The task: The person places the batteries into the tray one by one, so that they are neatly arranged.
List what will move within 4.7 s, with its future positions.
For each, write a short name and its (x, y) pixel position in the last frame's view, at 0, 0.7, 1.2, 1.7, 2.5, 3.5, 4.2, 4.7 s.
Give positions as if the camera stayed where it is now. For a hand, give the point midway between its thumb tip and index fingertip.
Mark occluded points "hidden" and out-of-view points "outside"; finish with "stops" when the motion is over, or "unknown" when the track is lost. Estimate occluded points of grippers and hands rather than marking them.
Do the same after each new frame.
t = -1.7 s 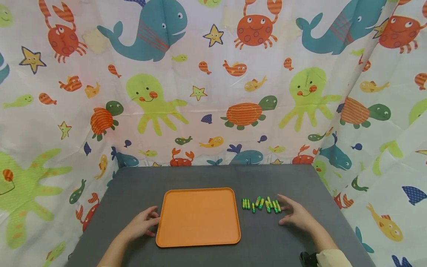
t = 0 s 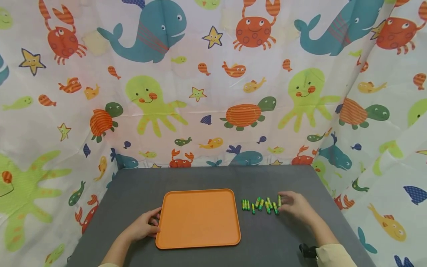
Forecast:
green and yellow battery: (279, 201) (269, 193) (262, 190) (251, 189) (234, 187) (210, 190) (195, 198) (185, 208)
right hand: (278, 200) (268, 192) (261, 190) (250, 188) (233, 187) (210, 190) (196, 198) (187, 207)

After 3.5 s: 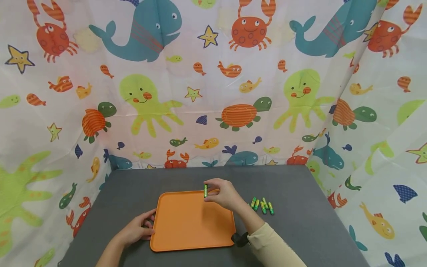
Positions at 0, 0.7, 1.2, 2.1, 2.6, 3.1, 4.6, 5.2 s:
green and yellow battery: (206, 191) (191, 199) (181, 209) (178, 215) stops
right hand: (205, 190) (191, 199) (182, 208) (179, 214) (182, 209) (186, 202) (219, 192) (238, 188)

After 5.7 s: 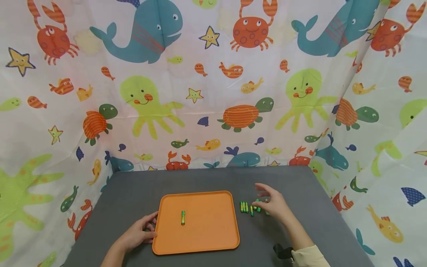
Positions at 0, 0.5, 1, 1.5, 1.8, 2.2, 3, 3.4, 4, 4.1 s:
green and yellow battery: (274, 209) (274, 209) (274, 209) (274, 210) (274, 211) (276, 207) (268, 191) (257, 192) (243, 193) (238, 193)
right hand: (255, 193) (269, 198) (274, 206) (274, 209) (273, 210) (275, 206) (268, 190) (257, 192) (242, 192) (238, 193)

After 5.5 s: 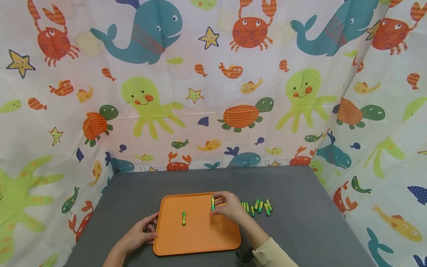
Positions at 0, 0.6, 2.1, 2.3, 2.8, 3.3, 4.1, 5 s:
green and yellow battery: (213, 203) (204, 206) (188, 216) stops
right hand: (214, 203) (205, 207) (189, 216) (189, 216) (190, 216) (190, 217) (208, 203) (239, 196)

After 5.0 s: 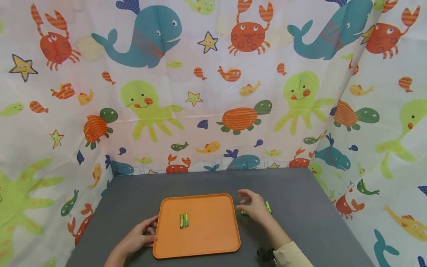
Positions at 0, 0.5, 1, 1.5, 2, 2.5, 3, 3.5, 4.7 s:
green and yellow battery: (268, 206) (268, 206) (268, 206) (270, 208) (272, 208) (270, 200) (263, 197) (254, 195) (227, 198)
right hand: (239, 197) (259, 197) (267, 207) (271, 209) (271, 207) (270, 199) (262, 195) (253, 194) (227, 198)

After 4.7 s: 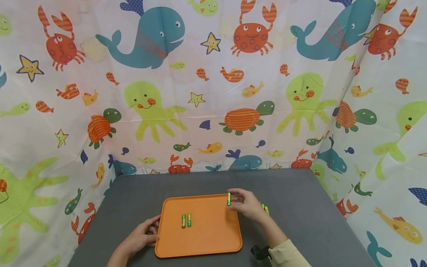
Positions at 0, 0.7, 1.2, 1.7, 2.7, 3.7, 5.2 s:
green and yellow battery: (229, 199) (215, 204) (202, 212) (196, 217) (191, 220) stops
right hand: (229, 198) (216, 202) (203, 210) (198, 216) (193, 219) (197, 217) (230, 202)

